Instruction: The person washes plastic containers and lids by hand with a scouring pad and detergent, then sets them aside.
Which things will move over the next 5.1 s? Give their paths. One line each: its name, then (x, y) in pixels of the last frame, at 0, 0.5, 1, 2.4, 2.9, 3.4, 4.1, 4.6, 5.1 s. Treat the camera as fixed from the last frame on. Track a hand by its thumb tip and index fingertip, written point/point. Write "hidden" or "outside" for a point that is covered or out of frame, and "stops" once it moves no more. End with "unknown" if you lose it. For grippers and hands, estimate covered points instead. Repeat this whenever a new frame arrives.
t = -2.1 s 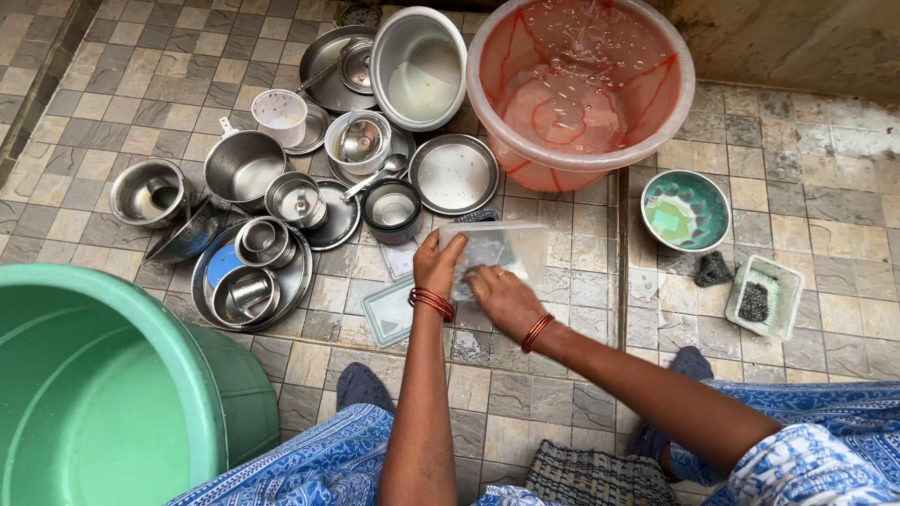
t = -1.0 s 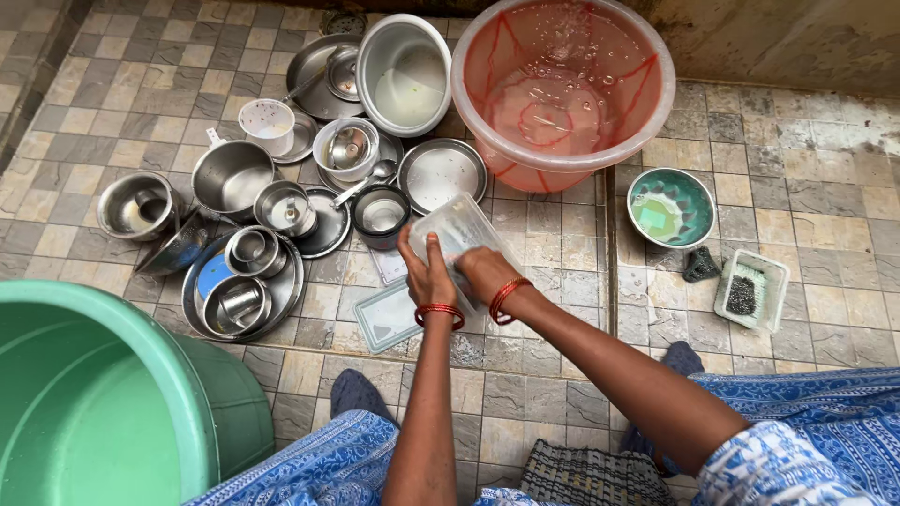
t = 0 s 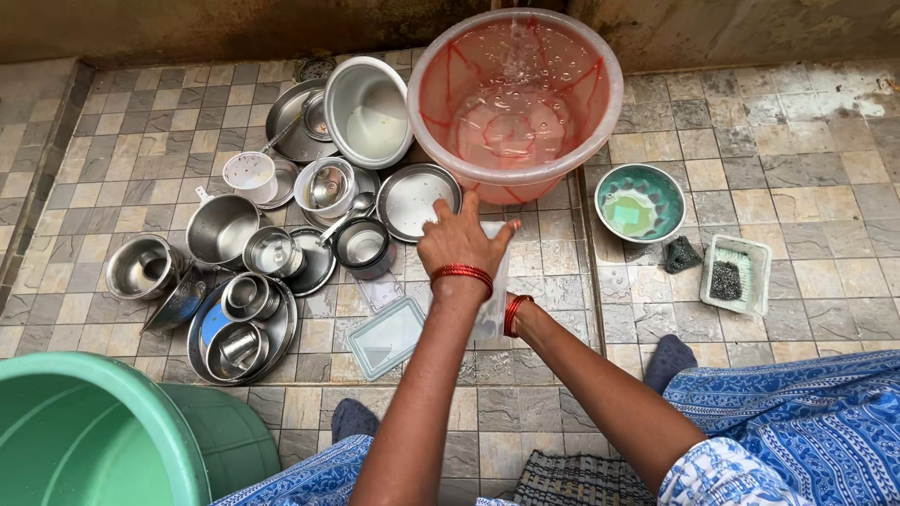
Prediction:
clear rectangular plastic container: (488, 281) (424, 273) (412, 259) (416, 286) (425, 270) (415, 277) (411, 277) (405, 263) (402, 265)
grey scouring pad: (487, 278) (486, 309) hidden hidden hidden (410, 251) hidden hidden hidden
left hand: (507, 222)/(462, 197) (402, 219)/(401, 231) (365, 264)/(380, 270) (363, 245)/(383, 284) (387, 239)/(398, 269) (394, 242)/(420, 277) (349, 242)/(378, 280) (360, 229)/(385, 263) (357, 236)/(386, 255)
right hand: (469, 288)/(465, 281) (475, 288)/(465, 294) (419, 267)/(421, 229) (412, 270)/(417, 256) (428, 240)/(432, 226) (421, 250)/(426, 243) (392, 256)/(390, 241) (382, 224)/(399, 229) (380, 233)/(387, 237)

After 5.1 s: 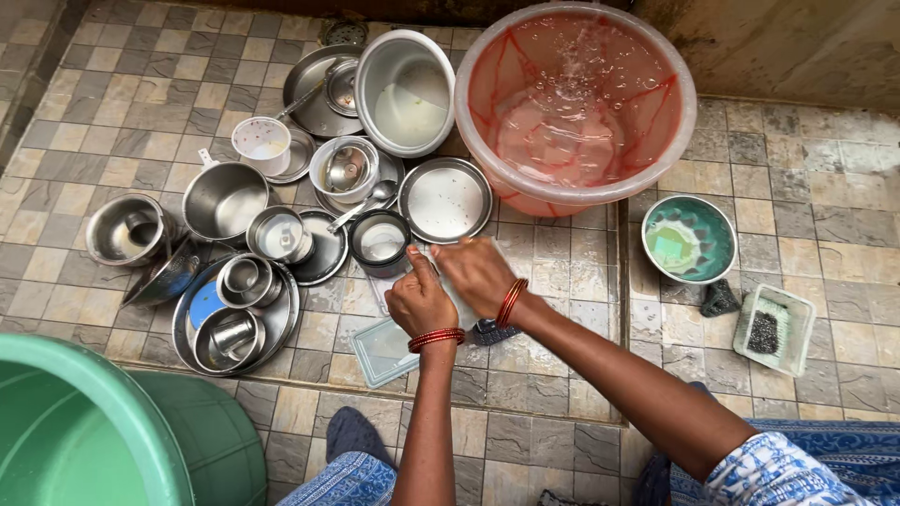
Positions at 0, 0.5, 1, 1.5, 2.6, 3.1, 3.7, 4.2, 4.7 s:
clear rectangular plastic container: (453, 288) (457, 290) (467, 292) (490, 284) (473, 279) (548, 267) (584, 285) (581, 294) (581, 294)
pale blue rectangular plastic lid: (391, 350) (391, 350) (391, 350) (391, 350) (391, 350) (391, 350) (415, 340) (441, 303) (447, 305)
grey scouring pad: hidden hidden hidden (500, 223) (500, 324) (579, 298) (578, 290) (482, 277) (435, 334)
left hand: (409, 250)/(435, 273) (422, 253)/(421, 291) (413, 260)/(431, 292) (486, 251)/(477, 278) (423, 273)/(440, 266) (462, 321)/(460, 312) (410, 366)/(370, 331) (428, 317)/(412, 294) (407, 313)/(422, 302)
right hand: (440, 254)/(443, 256) (445, 241)/(468, 253) (459, 236)/(465, 246) (496, 199)/(486, 228) (523, 280)/(500, 279) (544, 279)/(544, 268) (558, 278)/(566, 270) (475, 292)/(481, 267) (446, 324)/(424, 301)

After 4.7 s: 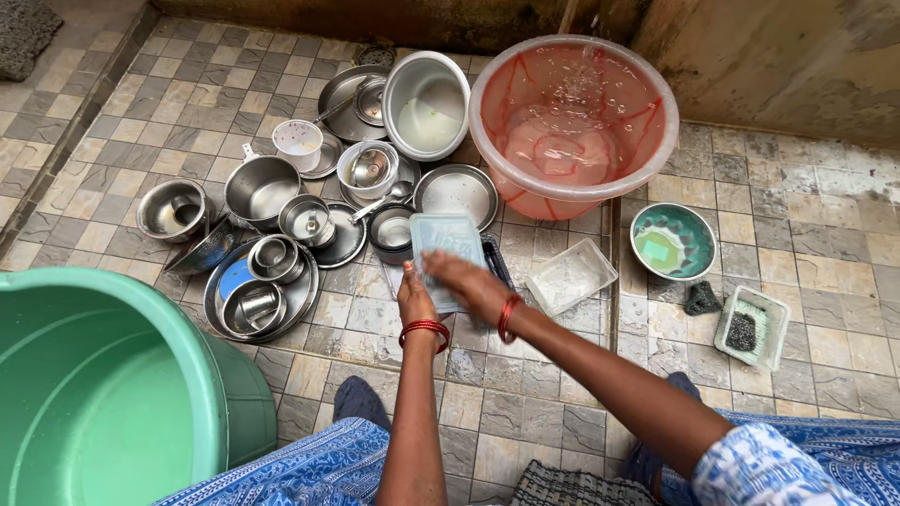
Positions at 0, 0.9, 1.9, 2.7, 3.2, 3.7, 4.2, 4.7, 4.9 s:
pale blue rectangular plastic lid: (449, 260) (464, 261) (435, 254) (414, 247) (392, 219) (409, 182) (436, 230) (440, 223) (441, 222)
grey scouring pad: (437, 278) (505, 226) (441, 219) (438, 212) (468, 226) (470, 175) (457, 222) (460, 217) (446, 216)
left hand: (413, 262)/(427, 259) (457, 266)/(434, 243) (453, 261)/(436, 231) (439, 258)/(422, 233) (423, 241)/(402, 217) (426, 212)/(410, 189) (434, 251)/(433, 243) (442, 240)/(441, 237) (445, 239)/(444, 234)
right hand: (447, 270)/(429, 248) (502, 203)/(495, 206) (440, 227)/(436, 220) (443, 212)/(435, 200) (459, 231)/(474, 216) (465, 190)/(468, 171) (464, 229)/(454, 215) (466, 221)/(459, 209) (448, 223)/(443, 210)

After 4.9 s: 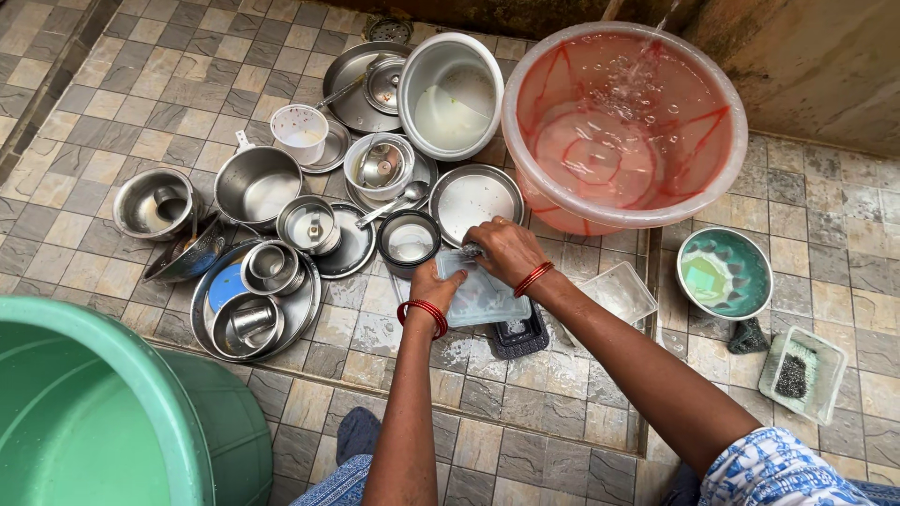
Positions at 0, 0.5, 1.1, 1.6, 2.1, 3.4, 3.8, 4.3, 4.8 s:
pale blue rectangular plastic lid: (482, 288) (468, 276) (468, 263) (489, 268) (483, 286) (485, 272) (486, 281) (467, 272) (447, 258)
grey scouring pad: (472, 252) (473, 245) (519, 252) (492, 279) (463, 310) hidden hidden hidden (456, 217)
left hand: (468, 272)/(466, 264) (455, 260)/(451, 257) (443, 245)/(439, 230) (425, 250)/(443, 244) (422, 257)/(446, 248) (443, 256)/(463, 263) (447, 263)/(465, 288) (470, 267)/(463, 256) (450, 260)/(438, 241)
right hand: (475, 260)/(469, 244) (494, 243)/(488, 237) (501, 262)/(513, 244) (473, 281)/(471, 239) (490, 331)/(453, 297) (488, 264)/(483, 242) (496, 258)/(493, 235) (484, 248)/(467, 225) (471, 218)/(459, 196)

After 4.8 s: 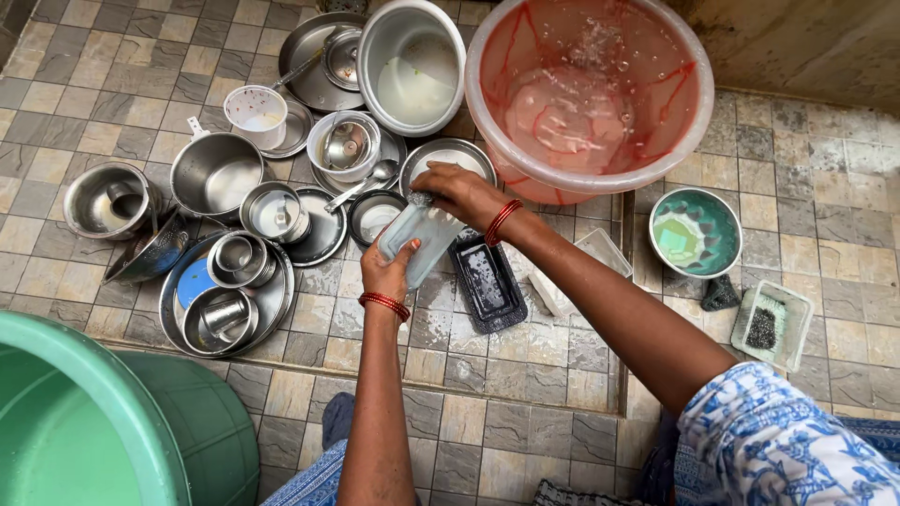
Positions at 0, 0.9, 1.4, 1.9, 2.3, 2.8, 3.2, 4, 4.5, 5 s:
pale blue rectangular plastic lid: (419, 242) (423, 193) (447, 209) (443, 228) (448, 231) (448, 228) (449, 230) (449, 229) (450, 243) (433, 227)
grey scouring pad: (423, 200) (400, 143) (413, 197) (458, 197) (475, 185) (429, 238) (466, 195) (450, 211) (474, 203) (464, 208)
left hand: (422, 244)/(409, 225) (423, 167)/(418, 153) (398, 194)/(404, 192) (430, 240)/(418, 208) (427, 255)/(425, 227) (429, 255)/(426, 223) (443, 242)/(440, 218) (450, 248)/(442, 216) (445, 260)/(439, 222) (429, 244)/(430, 199)
right hand: (440, 199)/(425, 177) (426, 154)/(414, 116) (426, 214)/(415, 189) (459, 201)/(451, 183) (466, 204)/(457, 184) (447, 228)/(429, 211) (464, 196)/(462, 182) (462, 203)/(457, 190) (484, 202)/(484, 193) (466, 208)/(467, 194)

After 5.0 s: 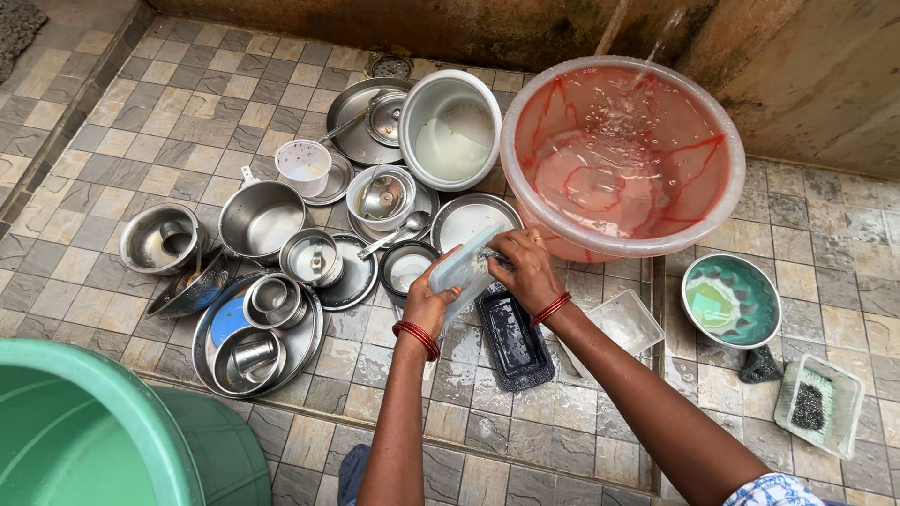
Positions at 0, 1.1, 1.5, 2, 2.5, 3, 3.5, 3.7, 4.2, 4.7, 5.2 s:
pale blue rectangular plastic lid: (464, 275) (467, 264) (466, 263) (463, 269) (457, 268) (481, 305) (510, 291) (516, 287) (505, 302) (517, 325) (493, 335)
grey scouring pad: (495, 259) (501, 246) (506, 249) (486, 254) (485, 250) (501, 290) (525, 279) (532, 277) (529, 289) (542, 296) (505, 361)
left hand: (460, 292)/(462, 248) (467, 282)/(474, 236) (459, 286)/(466, 240) (457, 284)/(464, 241) (456, 288)/(459, 251) outside outside outside (655, 48)/(624, 18) (518, 306)/(505, 282) (491, 338)/(495, 320)
right hand: (497, 258)/(499, 246) (497, 246)/(499, 232) (494, 251)/(499, 236) (479, 248)/(484, 236) (471, 263)/(467, 240) (496, 303)/(496, 288) (523, 292)/(521, 276) (528, 291)/(527, 276) (528, 305)/(522, 281) (537, 320)/(546, 288) (498, 364)/(506, 343)

